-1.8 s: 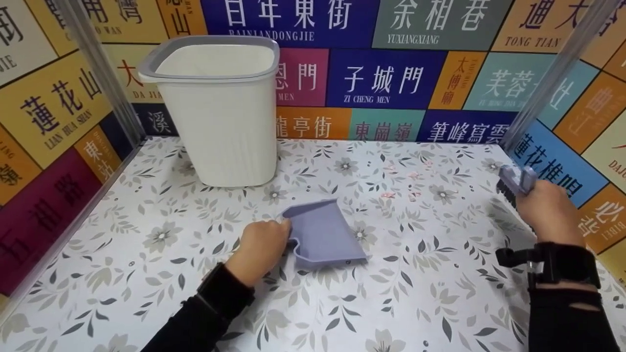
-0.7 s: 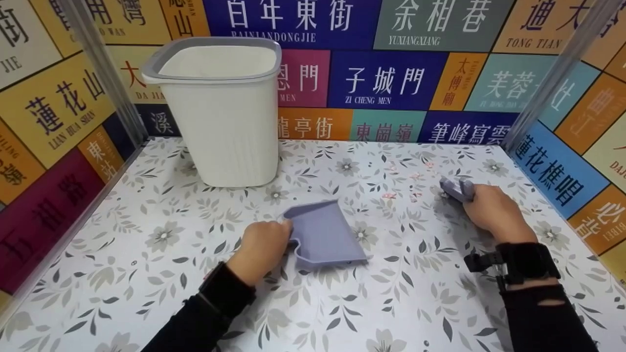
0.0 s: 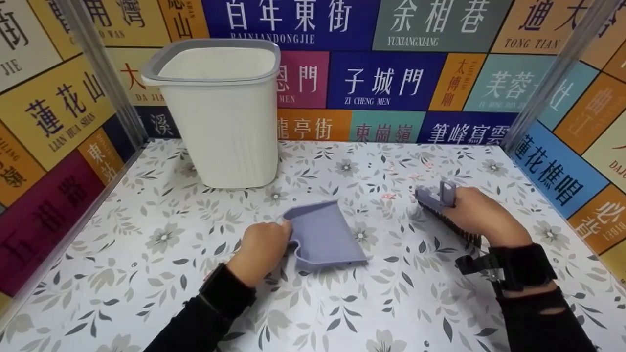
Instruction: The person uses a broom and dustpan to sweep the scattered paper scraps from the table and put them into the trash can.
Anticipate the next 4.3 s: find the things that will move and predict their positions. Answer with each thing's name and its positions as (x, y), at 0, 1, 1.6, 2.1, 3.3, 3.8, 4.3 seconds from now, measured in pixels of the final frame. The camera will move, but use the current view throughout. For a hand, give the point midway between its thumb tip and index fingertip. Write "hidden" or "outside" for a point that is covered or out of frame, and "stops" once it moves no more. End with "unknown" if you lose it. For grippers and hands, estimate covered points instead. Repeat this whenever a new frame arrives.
purple hand broom with black bristles: (441, 205) (446, 180) (437, 190) (427, 201) (427, 183) (411, 193) (407, 204)
pile of pink paper scraps: (402, 194) (402, 194) (402, 194) (399, 196) (391, 210) (391, 211) (388, 217)
right hand: (443, 205) (459, 183) (448, 192) (439, 204) (439, 186) (425, 195) (412, 202)

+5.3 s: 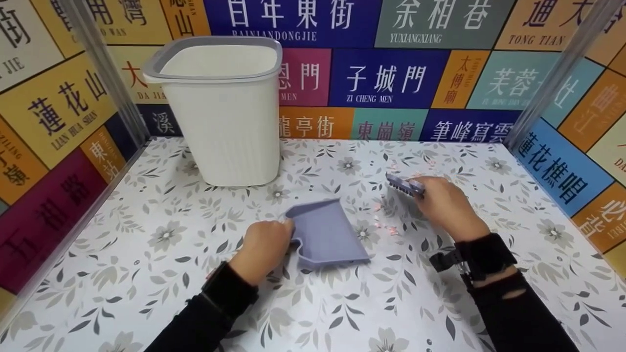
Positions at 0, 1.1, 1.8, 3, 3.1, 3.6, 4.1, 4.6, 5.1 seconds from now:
purple hand broom with black bristles: (408, 188) (396, 215) (400, 194) (362, 222) (359, 222) (377, 209) (392, 198) (367, 213) (345, 229)
pile of pink paper scraps: (385, 223) (383, 228) (378, 232) (363, 240) (361, 242) (352, 246) (352, 246) (352, 246) (345, 250)
right hand: (419, 191) (405, 216) (412, 202) (375, 227) (371, 227) (382, 208) (406, 208) (386, 223) (354, 236)

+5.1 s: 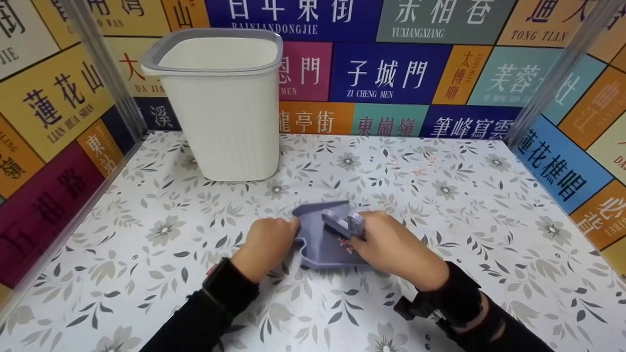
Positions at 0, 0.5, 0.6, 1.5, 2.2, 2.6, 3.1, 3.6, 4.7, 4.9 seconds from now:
purple dustpan: (328, 237) (331, 236) (331, 236) (331, 235) (328, 239) (330, 235) (331, 235) (331, 235) (332, 223) (330, 218)
purple hand broom with black bristles: (345, 225) (356, 216) (369, 207) (364, 211) (344, 225) (354, 213) (397, 209) (404, 210) stops
right hand: (355, 232) (361, 215) (372, 206) (381, 219) (352, 223) (368, 211) (404, 198) (410, 191) stops

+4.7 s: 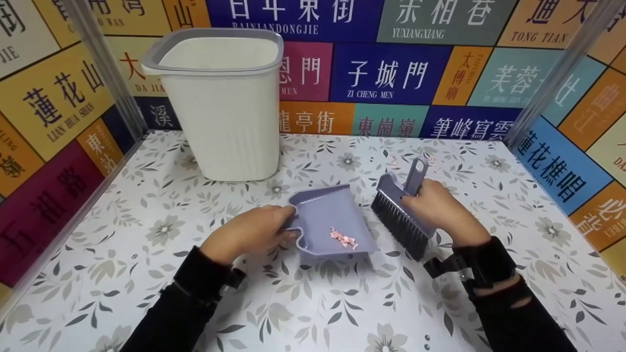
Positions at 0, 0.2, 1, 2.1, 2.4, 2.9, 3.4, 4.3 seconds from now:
purple dustpan: (332, 223) (329, 218) (327, 180) (222, 44) (195, 45) (175, 38) (184, 20) (223, 14)
pile of pink paper scraps: (343, 239) (341, 235) (342, 201) hidden hidden (189, 40) (211, 50) hidden
left hand: (301, 228) (298, 224) (288, 182) (179, 41) (155, 41) (133, 40) (138, 14) (187, 10)
right hand: (409, 194) (409, 194) (400, 188) (405, 188) (400, 187) stops

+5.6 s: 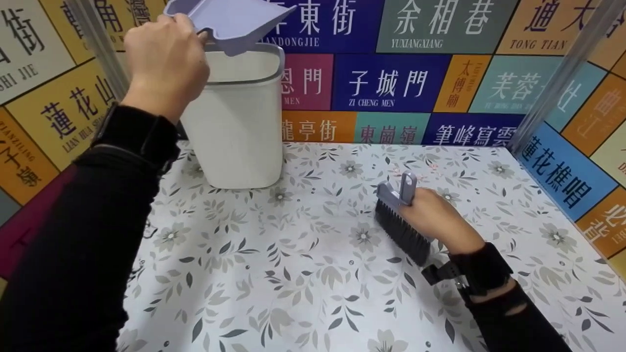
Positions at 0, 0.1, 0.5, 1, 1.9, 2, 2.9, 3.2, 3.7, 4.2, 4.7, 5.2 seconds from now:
purple dustpan: (235, 20) (246, 22) (278, 37) (312, 77) (320, 154) (324, 167) (337, 230) (336, 231) stops
left hand: (197, 35) (207, 38) (239, 57) (275, 95) (290, 160) (292, 169) (309, 220) (311, 227) (310, 232) (308, 233) (309, 231) (309, 237)

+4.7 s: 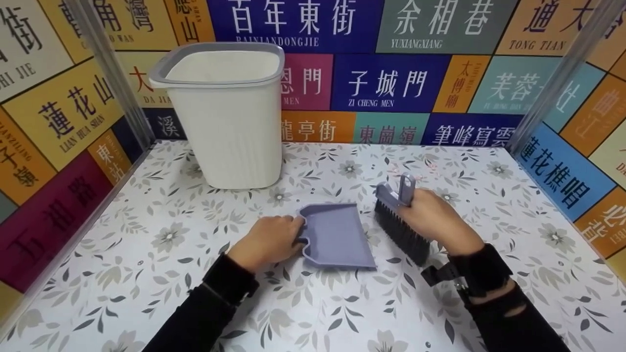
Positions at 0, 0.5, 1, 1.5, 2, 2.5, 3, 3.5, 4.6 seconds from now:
purple hand broom with black bristles: (403, 218) (402, 215) (456, 158) (465, 169) (447, 166) (443, 173) (450, 182) (451, 161) (433, 173)
scattered pink paper scraps: (424, 169) (424, 169) (424, 169) (424, 169) (424, 169) (420, 171) (415, 174) (415, 174) (409, 177)
right hand: (393, 191) (393, 195) (461, 162) (475, 173) (459, 169) (456, 174) (453, 170) (463, 164) (441, 174)

